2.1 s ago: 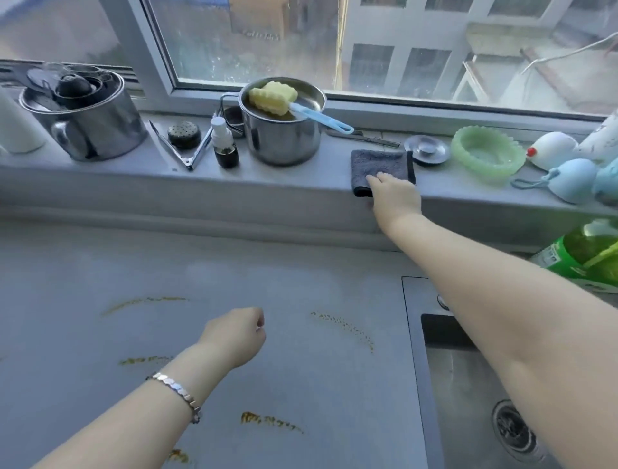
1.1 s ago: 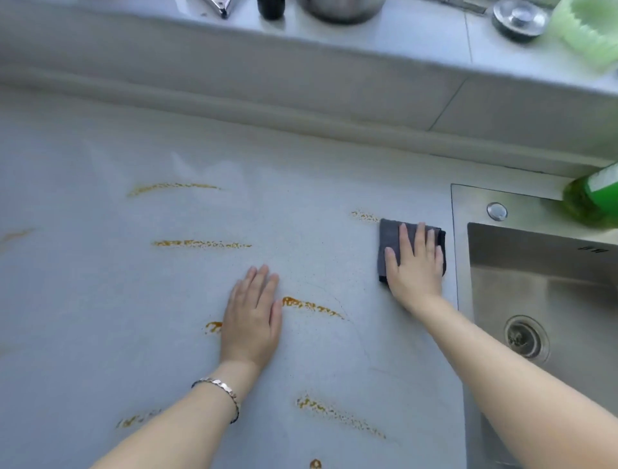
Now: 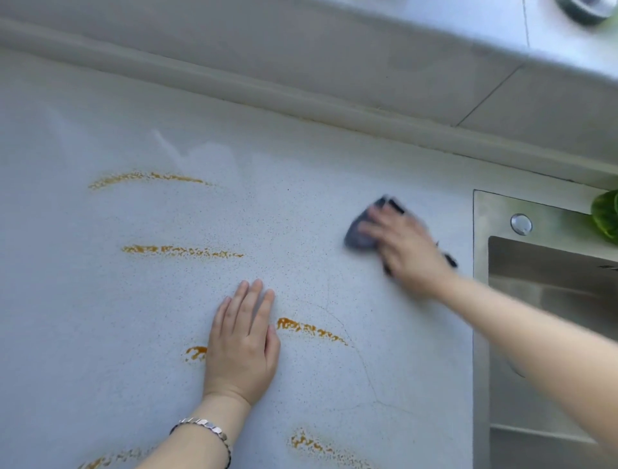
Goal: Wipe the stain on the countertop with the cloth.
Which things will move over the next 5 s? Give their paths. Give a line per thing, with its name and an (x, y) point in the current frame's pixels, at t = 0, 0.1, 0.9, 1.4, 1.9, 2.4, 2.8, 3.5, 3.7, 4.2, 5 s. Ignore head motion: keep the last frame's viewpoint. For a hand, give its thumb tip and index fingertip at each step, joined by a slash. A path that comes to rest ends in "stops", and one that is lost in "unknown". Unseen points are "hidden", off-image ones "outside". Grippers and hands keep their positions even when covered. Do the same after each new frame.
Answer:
gray and red cleaning cloth: (388, 235) (416, 172) (405, 270) (430, 364) (318, 322) (273, 330) (319, 301) (385, 359) (451, 348) (452, 370) (328, 468)
left hand: (268, 316)/(266, 285) (269, 318)/(267, 286) (269, 318)/(265, 288) (269, 319)/(264, 289) (127, 335)/(130, 302) (123, 331)/(133, 298) (125, 331)/(134, 298) (130, 333)/(129, 297) (201, 372)/(157, 324) (220, 385)/(153, 347) (184, 403)/(160, 334)
right hand: (379, 238)/(359, 218) (405, 171)/(399, 149) (401, 283)/(375, 261) (424, 384)/(398, 345) (322, 348)/(296, 312) (273, 361)/(249, 320) (309, 322)/(300, 283) (384, 382)/(356, 343) (435, 355)/(426, 315) (429, 372)/(440, 331) outside/(309, 435)

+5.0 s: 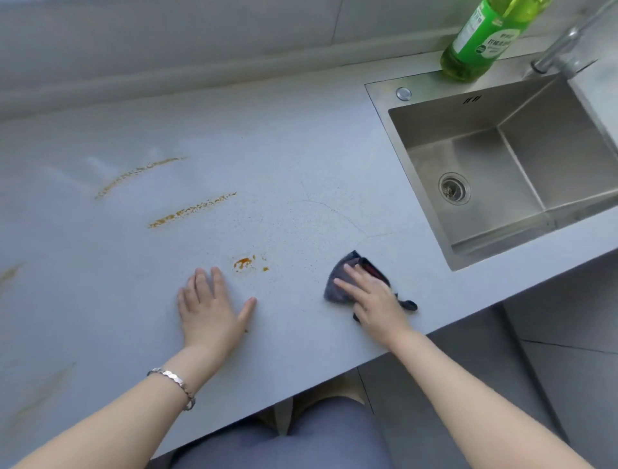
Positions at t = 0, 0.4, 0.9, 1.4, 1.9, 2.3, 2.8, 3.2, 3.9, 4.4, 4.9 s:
gray and red cleaning cloth: (357, 280) (323, 299) (349, 307) (431, 296) (338, 330) (331, 297) (329, 289) (308, 301) (285, 300) (281, 303) (293, 311)
left hand: (251, 292)/(211, 263) (248, 297)/(210, 265) (252, 295)/(212, 266) (253, 294)/(213, 265) (231, 303)/(214, 275) (296, 292)/(295, 300) (312, 289)/(315, 274) (315, 282)/(319, 290) (274, 281)/(288, 264) (255, 290)/(265, 281) (250, 315)/(260, 304)
right hand: (359, 302)/(338, 275) (325, 329)/(298, 303) (343, 328)/(331, 296) (419, 313)/(419, 285) (366, 295)/(372, 272) (336, 279)/(347, 283) (369, 246)/(379, 244) (353, 225)/(353, 229) (323, 272)/(315, 254) (307, 287)/(300, 270) (321, 311)/(325, 307)

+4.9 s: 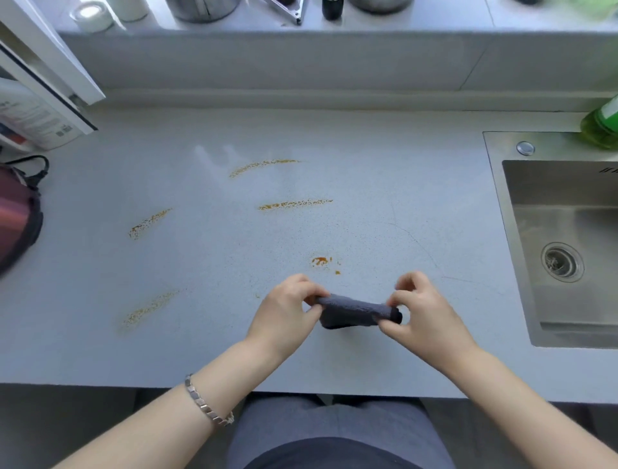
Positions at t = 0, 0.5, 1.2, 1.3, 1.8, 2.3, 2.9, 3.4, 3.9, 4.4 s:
gray and red cleaning cloth: (355, 312) (370, 270) (321, 289) (334, 276) (297, 270) (296, 315) (288, 335) (277, 311) (392, 272) (409, 216)
left hand: (320, 301)/(330, 295) (237, 290)/(234, 270) (236, 288)/(233, 264) (236, 288)/(233, 264) (236, 289)/(233, 265) (237, 289)/(233, 267) (233, 288)/(233, 266) (232, 289)/(233, 266) (233, 289)/(232, 269) (248, 232)/(231, 217)
right hand: (381, 322)/(385, 320) (349, 268)/(358, 255) (298, 292)/(308, 267) (318, 276)/(320, 258) (298, 274)/(284, 260) (297, 320)/(278, 298) (287, 346)/(266, 328) (272, 324)/(254, 308) (384, 279)/(380, 255) (399, 211)/(410, 196)

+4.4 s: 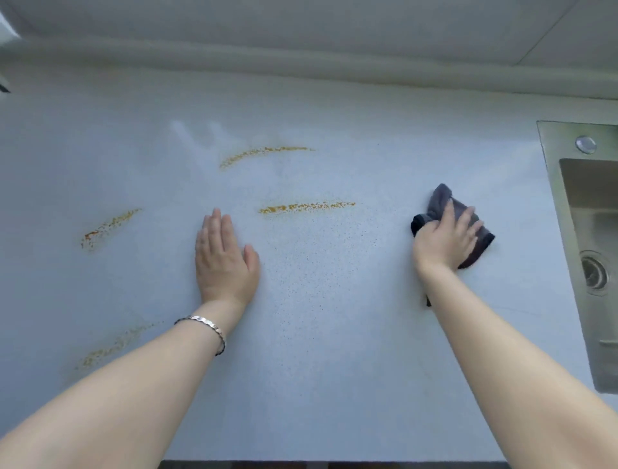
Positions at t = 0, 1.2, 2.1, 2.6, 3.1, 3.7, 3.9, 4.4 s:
gray and red cleaning cloth: (452, 227) (324, 234) (330, 182) (351, 173) (359, 195) (386, 267) (375, 297) (404, 301)
left hand: (246, 245)/(222, 221) (246, 244)/(225, 219) (244, 245)/(223, 220) (245, 243)/(226, 225) (292, 245)/(285, 201) (348, 259)/(357, 271) (366, 275)/(363, 249) (350, 284)/(343, 288)
right hand: (438, 220)/(450, 200) (301, 248)/(301, 223) (313, 187)/(311, 169) (347, 224)/(350, 197) (360, 241)/(361, 243) (404, 223)/(393, 231) (393, 257)/(385, 245) (378, 287)/(394, 299)

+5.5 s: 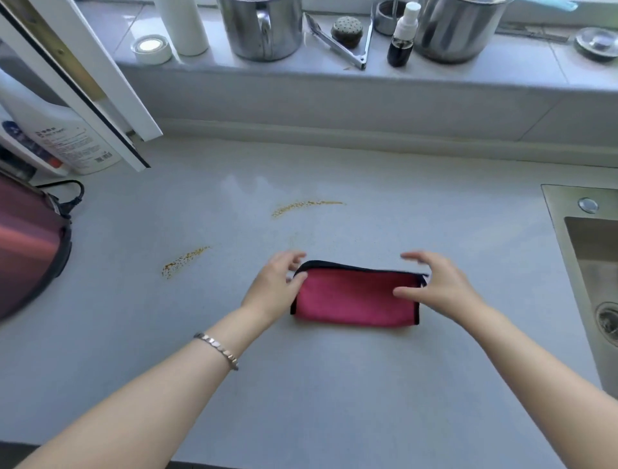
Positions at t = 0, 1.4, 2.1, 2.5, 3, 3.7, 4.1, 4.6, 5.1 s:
gray and red cleaning cloth: (357, 294) (362, 241) (368, 201) (327, 240) (285, 209) (320, 205) (243, 194) (240, 168) (312, 186)
left hand: (302, 270)/(305, 253) (260, 224)/(246, 209) (261, 223)/(245, 211) (263, 225)/(252, 215) (170, 209)/(174, 199) (170, 208)/(175, 199) (169, 209)/(174, 198) (165, 214)/(169, 201) (124, 272)/(129, 257)
right hand: (395, 290)/(397, 260) (336, 253)/(340, 231) (354, 206)/(347, 187) (316, 254)/(310, 230) (266, 218)/(270, 194) (308, 210)/(305, 193) (229, 199)/(225, 182) (218, 176)/(223, 154) (294, 185)/(302, 168)

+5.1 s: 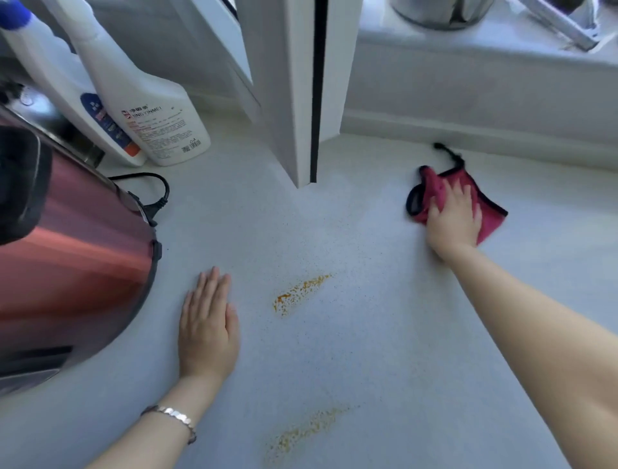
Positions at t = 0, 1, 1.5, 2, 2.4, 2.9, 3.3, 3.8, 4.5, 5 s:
gray and red cleaning cloth: (456, 203) (286, 277) (327, 256) (397, 256) (533, 307) (512, 393) (431, 448) (442, 441) (362, 424) (258, 458)
left hand: (227, 304)/(225, 279) (223, 302)/(224, 278) (223, 304)/(224, 279) (224, 302)/(225, 279) (230, 304)/(223, 280) (200, 423)/(194, 385) (204, 427)/(203, 378) (184, 418)/(194, 379) (107, 440)/(137, 406) (88, 460)/(113, 421)
right hand: (433, 200)/(440, 176) (273, 299)/(258, 265) (312, 272)/(307, 236) (379, 265)/(383, 228) (510, 296)/(533, 277) (485, 406)/(480, 357) (402, 435)/(435, 402) (409, 432)/(427, 392) (335, 431)/(343, 381) outside/(231, 444)

